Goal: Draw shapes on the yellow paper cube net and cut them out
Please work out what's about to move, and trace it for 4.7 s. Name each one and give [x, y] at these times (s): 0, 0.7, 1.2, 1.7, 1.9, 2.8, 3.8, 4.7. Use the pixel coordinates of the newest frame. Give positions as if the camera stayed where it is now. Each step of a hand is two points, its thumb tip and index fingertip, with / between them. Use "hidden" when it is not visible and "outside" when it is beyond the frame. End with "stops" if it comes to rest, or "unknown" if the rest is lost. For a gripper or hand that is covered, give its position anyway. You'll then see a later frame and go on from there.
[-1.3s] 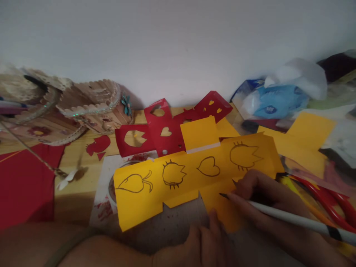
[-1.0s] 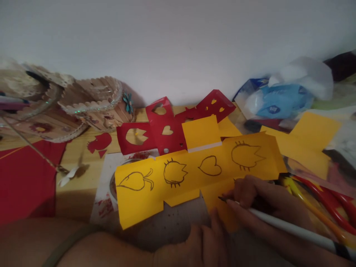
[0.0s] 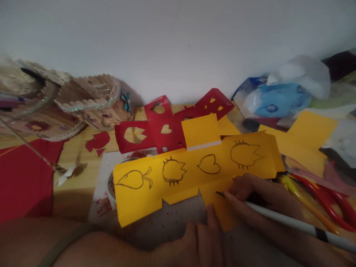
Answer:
white marker pen with black tip: [285, 220] [281, 218] [283, 216] [273, 219] [271, 218] [271, 219] [273, 219] [272, 216]
left hand: [228, 238]/[215, 224] [220, 227]/[211, 220] [220, 229]/[210, 220] [219, 231]/[210, 221] [221, 232]/[210, 220] [219, 230]/[208, 219] [222, 236]/[209, 219] [221, 234]/[209, 220]
right hand: [225, 192]/[242, 210] [224, 190]/[240, 208] [222, 192]/[239, 207] [218, 194]/[232, 209] [217, 193]/[231, 208] [219, 193]/[232, 208] stops

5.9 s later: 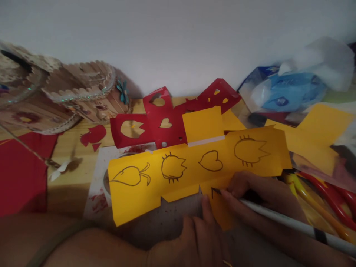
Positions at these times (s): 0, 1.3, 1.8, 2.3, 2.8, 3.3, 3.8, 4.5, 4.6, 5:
white marker pen with black tip: [279, 218] [306, 214] [312, 227] [303, 222] [306, 228] [302, 227] [305, 223] [314, 228] [316, 229] [306, 231]
left hand: [224, 233]/[211, 216] [223, 234]/[209, 217] [222, 231]/[217, 213] stops
right hand: [222, 189]/[239, 207] [239, 186]/[261, 206] [243, 188]/[265, 207] [239, 184]/[258, 204] [239, 190]/[262, 212] [240, 192]/[262, 212] [241, 185]/[260, 206] [248, 190]/[271, 211] [247, 192]/[269, 212] [241, 193]/[263, 216]

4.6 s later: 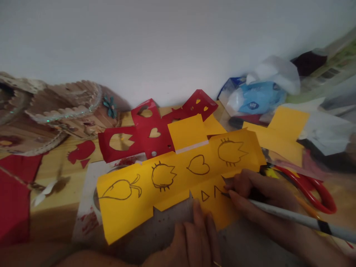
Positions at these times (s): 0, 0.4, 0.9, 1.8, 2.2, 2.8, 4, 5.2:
white marker pen with black tip: [287, 215] [279, 219] [285, 214] [302, 206] [303, 239] [282, 242] [279, 243] [276, 244]
left hand: [215, 235]/[208, 214] [216, 236]/[208, 215] [215, 240]/[207, 217] [214, 235]/[208, 216] [213, 230]/[208, 216] [213, 235]/[204, 216] [213, 241]/[205, 218] [213, 244]/[204, 216]
right hand: [232, 190]/[250, 206] [227, 192]/[246, 211] [233, 187]/[254, 205] [236, 180]/[259, 198] [234, 201]/[256, 220] [226, 208]/[246, 227] [224, 207]/[247, 228] [224, 209]/[244, 231]

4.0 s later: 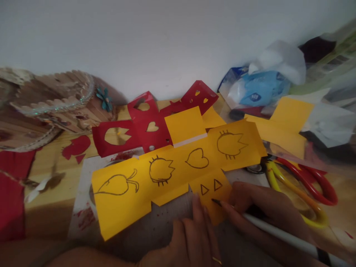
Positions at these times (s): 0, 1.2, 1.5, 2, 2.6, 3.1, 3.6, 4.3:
white marker pen with black tip: [281, 236] [277, 237] [288, 237] [283, 228] [285, 233] [287, 233] [292, 233] [293, 233]
right hand: [224, 201]/[247, 221] [224, 203]/[245, 224] [232, 202]/[256, 224] [223, 198]/[242, 217] [226, 198]/[251, 219] [232, 195]/[253, 216] [232, 198]/[256, 218] [232, 196]/[256, 216]

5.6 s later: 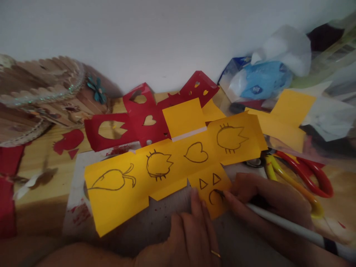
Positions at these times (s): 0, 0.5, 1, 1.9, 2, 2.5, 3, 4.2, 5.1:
yellow paper cube net with drawn shapes: [185, 159] [185, 159] [185, 159] [185, 159] [185, 159] [185, 159] [185, 159] [185, 159] [178, 145]
white marker pen with black tip: [287, 224] [277, 232] [280, 232] [288, 225] [287, 225] [284, 234] [282, 226] [336, 216] outside
left hand: [211, 228]/[202, 206] [209, 234]/[203, 205] [211, 236]/[202, 206] [210, 235]/[201, 205] [211, 236]/[202, 206] [207, 234]/[201, 210] [210, 238]/[202, 207] [211, 227]/[207, 209] [187, 119]/[184, 106]
right hand: [226, 192]/[245, 212] [223, 200]/[246, 221] [228, 199]/[251, 220] [238, 192]/[263, 212] [236, 191]/[261, 212] [230, 202]/[259, 222] [229, 198]/[253, 217] [250, 185]/[281, 205] [339, 150]/[335, 150]

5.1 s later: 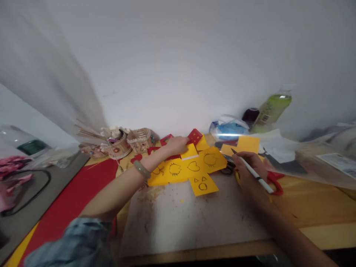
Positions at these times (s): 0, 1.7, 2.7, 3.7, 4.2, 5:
yellow paper cube net with drawn shapes: [188, 168] [177, 161] [180, 163] [195, 163] stops
white marker pen with black tip: [253, 171] [249, 195] [228, 162] [216, 168] [220, 170] [223, 178]
left hand: [190, 149]/[189, 144] [162, 167]/[165, 167] [169, 195]/[169, 199] [197, 198]/[196, 198] [199, 199]/[198, 194] [193, 190]/[195, 191]
right hand: [233, 153]/[238, 155] [229, 181]/[228, 174] [219, 155]/[219, 151] [196, 165]/[197, 175] [199, 168]/[205, 179] [199, 175]/[206, 183]

